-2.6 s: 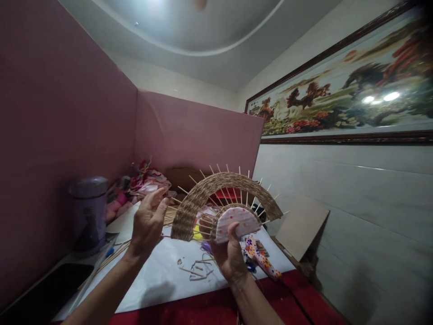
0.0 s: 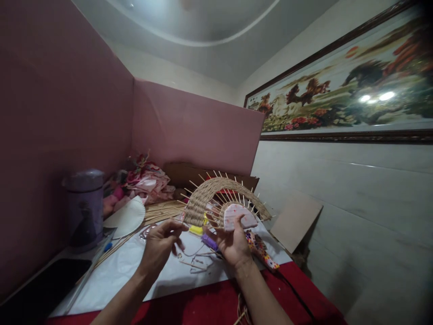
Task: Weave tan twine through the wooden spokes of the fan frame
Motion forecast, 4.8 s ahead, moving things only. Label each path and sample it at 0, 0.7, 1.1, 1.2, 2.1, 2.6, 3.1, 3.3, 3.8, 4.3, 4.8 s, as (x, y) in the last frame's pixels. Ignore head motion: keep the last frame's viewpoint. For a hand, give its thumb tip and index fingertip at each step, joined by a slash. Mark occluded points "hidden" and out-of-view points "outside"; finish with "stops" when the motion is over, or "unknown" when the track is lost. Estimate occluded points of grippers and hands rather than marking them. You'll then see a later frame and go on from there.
tan twine strand: (183, 248) (182, 237) (181, 241) (179, 240) (174, 244) (172, 253) (170, 251) (169, 252) (167, 253) (163, 265) (162, 267)
left hand: (186, 229)/(185, 228) (180, 220)/(179, 227) (176, 218)/(175, 223) (175, 218)/(174, 225) (182, 223)/(184, 226) (180, 224)/(180, 228) (177, 224)/(176, 226) (176, 225)/(173, 228) (173, 225)/(169, 230) (176, 231)/(170, 237) (176, 230)/(175, 239)
right hand: (240, 211)/(221, 208) (233, 210)/(214, 213) (231, 210)/(205, 223) (231, 211)/(208, 216) (224, 215)/(219, 217) (223, 218)/(219, 220) (225, 217)/(219, 218) (224, 218)/(220, 218) (223, 218)/(220, 218) (230, 216)/(227, 214) (230, 215)/(228, 214)

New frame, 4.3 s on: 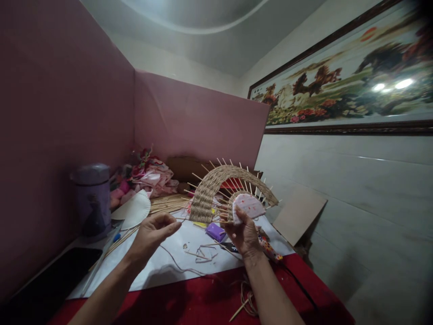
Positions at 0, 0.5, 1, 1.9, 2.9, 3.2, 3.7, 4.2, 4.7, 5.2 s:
woven fan frame with wooden spokes: (236, 194) (237, 193) (233, 193) (232, 193) (231, 194) (231, 194) (231, 193) (226, 195) (215, 211) (218, 210)
tan twine strand: (169, 255) (168, 257) (167, 260) (167, 260) (166, 260) (168, 261) (177, 268) (179, 269) (179, 264) (184, 257)
left hand: (181, 223)/(176, 229) (181, 222)/(180, 230) (183, 227)/(185, 227) (176, 218)/(175, 224) (176, 217)/(174, 223) (176, 219)/(178, 220) (176, 227)/(172, 218) (180, 231)/(179, 228) (176, 228)/(178, 230) (184, 236)/(188, 233)
right hand: (233, 209)/(231, 207) (234, 207)/(232, 207) (233, 209)/(230, 209) (230, 210)/(225, 211) (230, 210)/(225, 213) (230, 209)/(225, 211) (233, 208)/(223, 210) (232, 207)/(219, 211) (220, 211)/(206, 219) (199, 216)/(197, 216)

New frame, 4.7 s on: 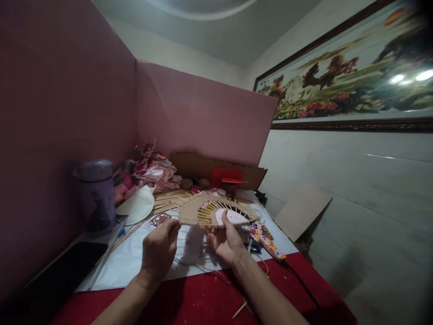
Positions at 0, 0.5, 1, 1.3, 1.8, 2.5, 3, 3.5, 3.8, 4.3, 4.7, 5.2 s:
woven fan frame with wooden spokes: (219, 209) (222, 208) (228, 205) (229, 204) (226, 207) (225, 207) (222, 206) (225, 205) (226, 206) (222, 210) (217, 208) (229, 195)
tan twine strand: (183, 262) (188, 255) (190, 256) (189, 252) (184, 253) (180, 255) (177, 253) (178, 258) (183, 260) (193, 244) (186, 243) (171, 258)
left hand: (180, 226)/(181, 227) (188, 234)/(192, 231) (189, 235)/(192, 229) (192, 229)/(192, 228) (187, 228)/(188, 229) (181, 226)/(181, 227) (182, 221)/(182, 226) (188, 230)/(192, 224) (192, 230)/(194, 226) (184, 220)/(183, 228) (177, 218)/(170, 230) (178, 218)/(175, 225)
right hand: (224, 209)/(209, 217) (203, 214)/(201, 214) (208, 213)/(207, 210) (210, 213)/(208, 209) (207, 218)/(207, 213) (207, 222)/(205, 217) (207, 222)/(204, 218) (208, 220)/(207, 215) (210, 217)/(204, 213) (210, 211)/(199, 215) (222, 211)/(218, 212) (225, 209)/(227, 206)

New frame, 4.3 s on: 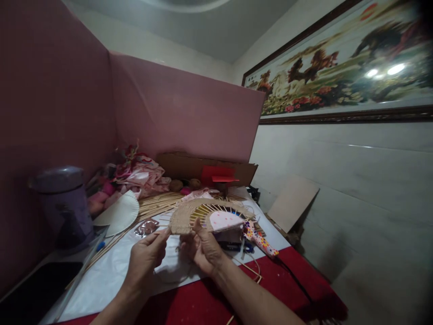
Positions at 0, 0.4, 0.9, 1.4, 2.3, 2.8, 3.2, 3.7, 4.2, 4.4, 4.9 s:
woven fan frame with wooden spokes: (211, 213) (206, 211) (217, 196) (213, 197) (209, 202) (212, 203) (220, 206) (219, 211) (210, 215) (210, 217) (214, 218)
tan twine strand: (180, 253) (172, 253) (154, 273) (153, 273) (151, 265) (147, 275) (155, 276) (149, 282) (144, 281) (151, 273) (153, 273)
left hand: (170, 228)/(169, 236) (162, 226)/(154, 240) (162, 227)/(159, 234) (161, 228)/(165, 226) (156, 229)/(157, 229) (156, 231)/(158, 230) (164, 237)/(164, 239) (165, 235)/(165, 238) (165, 237)/(165, 238) (163, 233)/(164, 235) (161, 234)/(162, 232)
right hand: (197, 215)/(187, 220) (211, 213)/(208, 215) (214, 212)/(216, 208) (218, 212)/(220, 208) (214, 215)/(214, 210) (217, 215)/(217, 211) (226, 217)/(226, 210) (226, 222)/(225, 216) (219, 226)/(217, 219) (219, 227)/(217, 222) (224, 230)/(224, 223)

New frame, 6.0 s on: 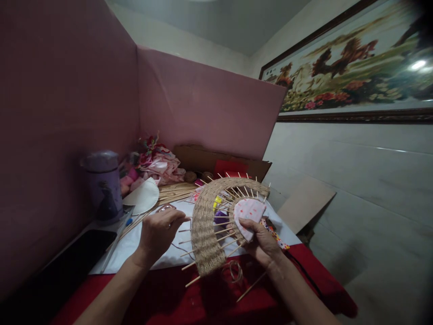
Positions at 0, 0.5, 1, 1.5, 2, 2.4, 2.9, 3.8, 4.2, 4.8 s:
woven fan frame with wooden spokes: (229, 211) (231, 211) (228, 214) (228, 219) (230, 221) (229, 222) (230, 224) (230, 230) (232, 232) (232, 233)
tan twine strand: (179, 248) (178, 247) (177, 242) (177, 243) (176, 243) (176, 243) (177, 240) (179, 239) (178, 238) (175, 240)
right hand: (239, 222)/(238, 217) (243, 226)/(240, 219) (242, 230)/(238, 229) (242, 234)/(237, 232) (248, 239)/(240, 235) (248, 238)/(240, 239) (249, 241)/(240, 241) (252, 250)/(244, 252) (258, 257)/(245, 258) (259, 263)/(246, 262)

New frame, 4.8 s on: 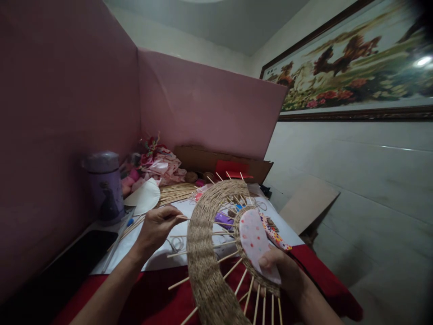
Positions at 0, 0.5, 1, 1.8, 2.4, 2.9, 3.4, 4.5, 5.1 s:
woven fan frame with wooden spokes: (233, 234) (230, 238) (229, 241) (233, 245) (231, 246) (217, 222) (210, 188) (236, 176) (194, 178)
tan twine strand: (175, 241) (174, 240) (175, 240) (175, 241) (174, 236) (161, 221) hidden hidden (214, 240)
right hand: (261, 264)/(248, 263) (261, 268)/(249, 266) (264, 274)/(239, 265) (269, 284)/(236, 259) (264, 278)/(235, 261) (237, 236)/(219, 232) (220, 204)/(208, 200) (218, 194)/(219, 187) unknown

